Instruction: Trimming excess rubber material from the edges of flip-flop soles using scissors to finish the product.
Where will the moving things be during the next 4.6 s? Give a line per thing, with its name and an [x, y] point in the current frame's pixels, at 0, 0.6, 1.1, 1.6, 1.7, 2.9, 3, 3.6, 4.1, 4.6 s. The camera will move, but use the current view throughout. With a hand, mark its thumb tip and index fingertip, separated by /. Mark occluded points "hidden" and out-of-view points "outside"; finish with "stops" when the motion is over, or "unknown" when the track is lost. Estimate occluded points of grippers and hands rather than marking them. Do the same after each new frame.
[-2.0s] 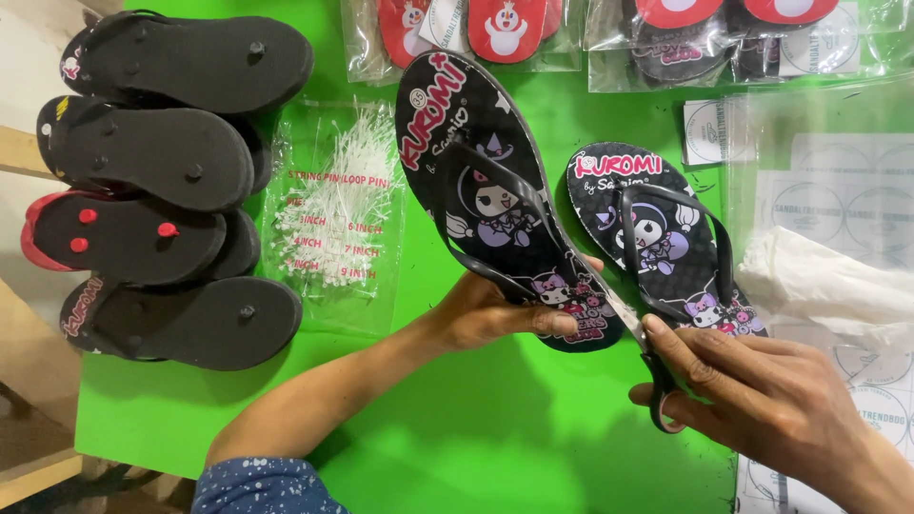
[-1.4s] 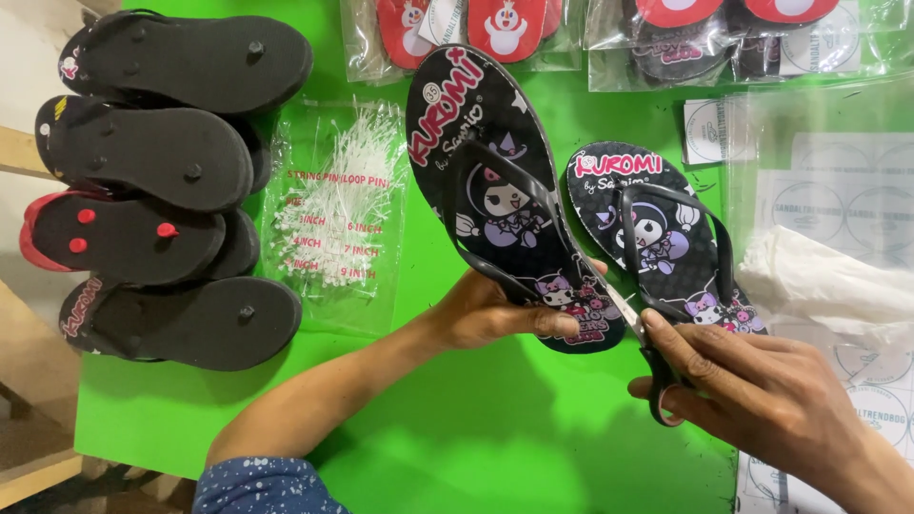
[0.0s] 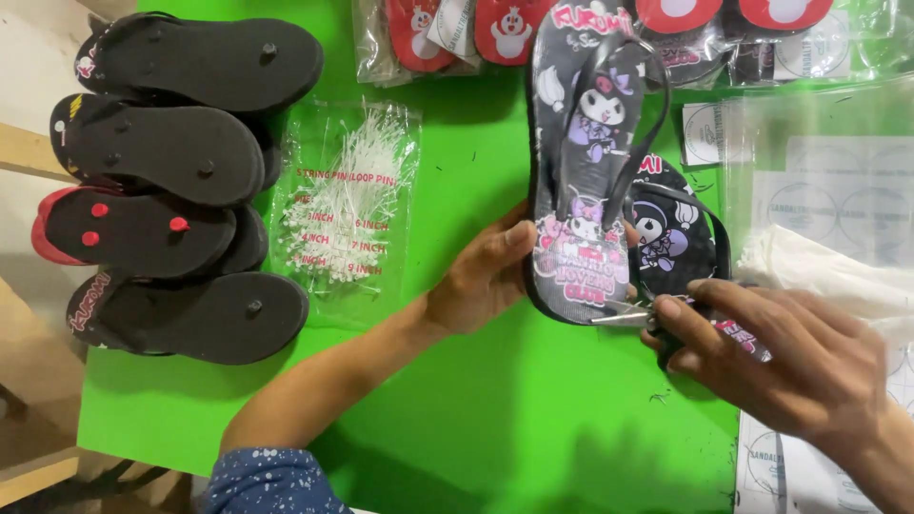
black Kuromi flip-flop: [588, 154] [619, 147] [631, 149] [626, 148] [626, 151] [625, 145] [624, 145] [624, 141] [623, 134] [616, 128]
black-handled scissors: [663, 320] [674, 295] [673, 298] [680, 298] [682, 299] [682, 308] stops
left hand: [539, 234]/[605, 203] [545, 175]/[636, 184] [560, 182]/[647, 205] [559, 184]/[645, 199] [562, 188]/[644, 195] [576, 200]/[638, 175] [572, 200]/[640, 177] [576, 205]/[633, 165] [579, 210]/[626, 151] [578, 208]/[620, 147]
right hand: [671, 353]/[662, 310] [685, 304]/[661, 277] [689, 313]/[661, 279] [720, 302]/[673, 277] [709, 299]/[670, 276] [718, 313]/[674, 286] [708, 318]/[674, 287] [721, 309]/[677, 284] [704, 332]/[679, 290] [684, 348]/[670, 292]

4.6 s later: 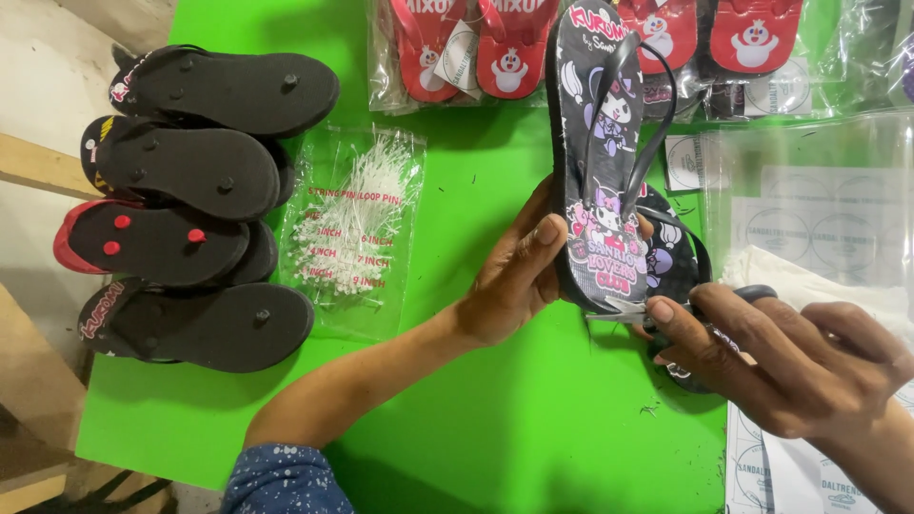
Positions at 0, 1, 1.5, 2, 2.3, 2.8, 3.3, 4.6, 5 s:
black Kuromi flip-flop: [600, 154] [584, 147] [580, 147] [604, 176] [619, 198] [618, 206] [617, 211] [588, 187] [625, 204]
black-handled scissors: [661, 317] [659, 322] [666, 326] [659, 322] [649, 330] [641, 333] [640, 332] [637, 325] [657, 330]
left hand: [566, 223]/[605, 171] [571, 244]/[601, 173] [585, 251]/[614, 190] [565, 275]/[533, 244] [541, 225]/[577, 250] [554, 229]/[619, 241] [547, 222]/[598, 244] [556, 261]/[537, 246] [533, 233]/[558, 248]
right hand: [665, 353]/[651, 301] [656, 351]/[656, 302] [654, 346]/[661, 306] [666, 344]/[644, 309] [662, 350]/[634, 320] [655, 354]/[626, 328] [650, 360]/[623, 327] [649, 355]/[628, 322] [669, 340]/[648, 318]

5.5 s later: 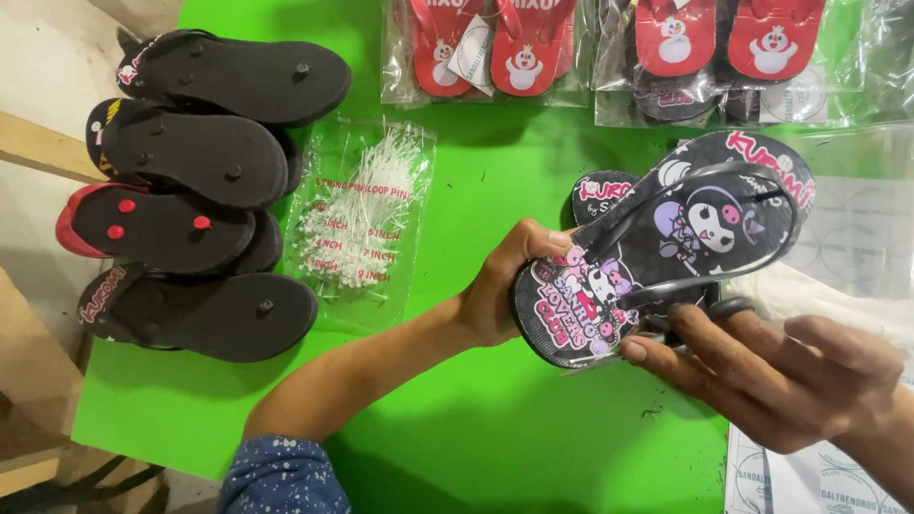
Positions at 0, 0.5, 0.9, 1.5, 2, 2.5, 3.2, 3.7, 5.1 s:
black Kuromi flip-flop: [664, 247] [658, 250] [651, 248] [631, 204] [572, 148] [585, 150] [588, 155] [593, 159] [600, 161]
black-handled scissors: [643, 344] [640, 345] [637, 344] [697, 312] stops
left hand: [559, 240]/[587, 259] [561, 235]/[590, 256] [565, 233]/[600, 253] [572, 241]/[623, 202] [625, 264]/[613, 275] [627, 270]/[593, 285] [626, 276]/[602, 280] [630, 281]/[608, 284] [631, 283]/[611, 289]
right hand: [673, 347]/[631, 346] [668, 353]/[634, 338] [661, 351]/[627, 341] [663, 331]/[702, 303] [680, 356]/[711, 302] [674, 358]/[706, 305] [681, 375]/[708, 307] [681, 377]/[707, 309] [696, 353]/[708, 300]

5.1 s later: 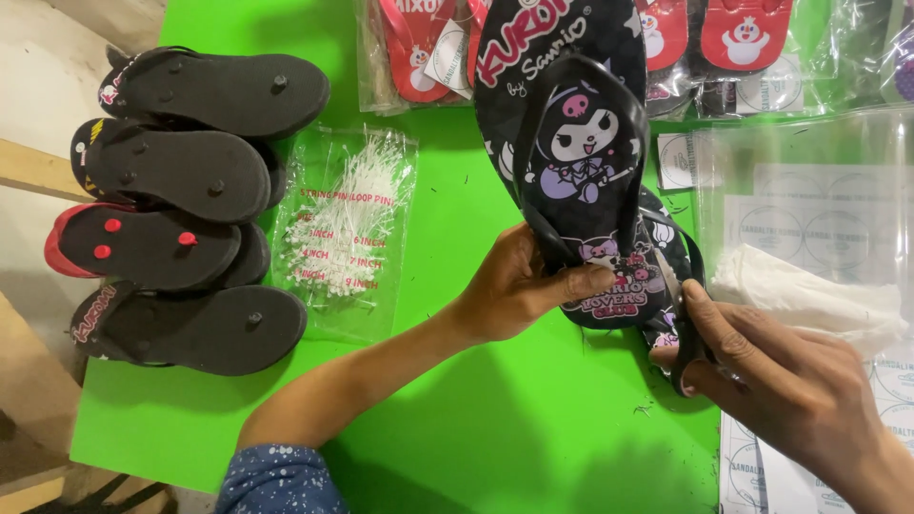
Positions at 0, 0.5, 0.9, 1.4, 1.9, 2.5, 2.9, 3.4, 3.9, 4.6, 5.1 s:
black Kuromi flip-flop: [574, 160] [579, 162] [600, 171] [551, 199] [558, 211] [561, 209] [566, 219] [574, 227] [585, 251] [584, 277] [565, 221]
black-handled scissors: [681, 311] [677, 307] [674, 316] [677, 329] [667, 324] [661, 322] [652, 326] [642, 330] [634, 345] [615, 372] [699, 307]
left hand: [610, 280]/[592, 288] [589, 259]/[607, 198] [547, 234]/[619, 235] [613, 300]/[624, 226] [618, 313]/[631, 242] [622, 313]/[629, 256] [624, 324]/[628, 236] [621, 335]/[629, 245] [620, 355]/[627, 283] [620, 320]/[631, 241] [581, 309]/[575, 301]
right hand: [682, 347]/[690, 294] [688, 348]/[684, 287] [676, 352]/[675, 295] [683, 371]/[684, 313] [686, 366]/[670, 304] [677, 348]/[665, 301] [662, 355]/[651, 309] [650, 366]/[645, 314] [640, 383]/[633, 328] [621, 411]/[616, 349] [704, 343]/[711, 273]

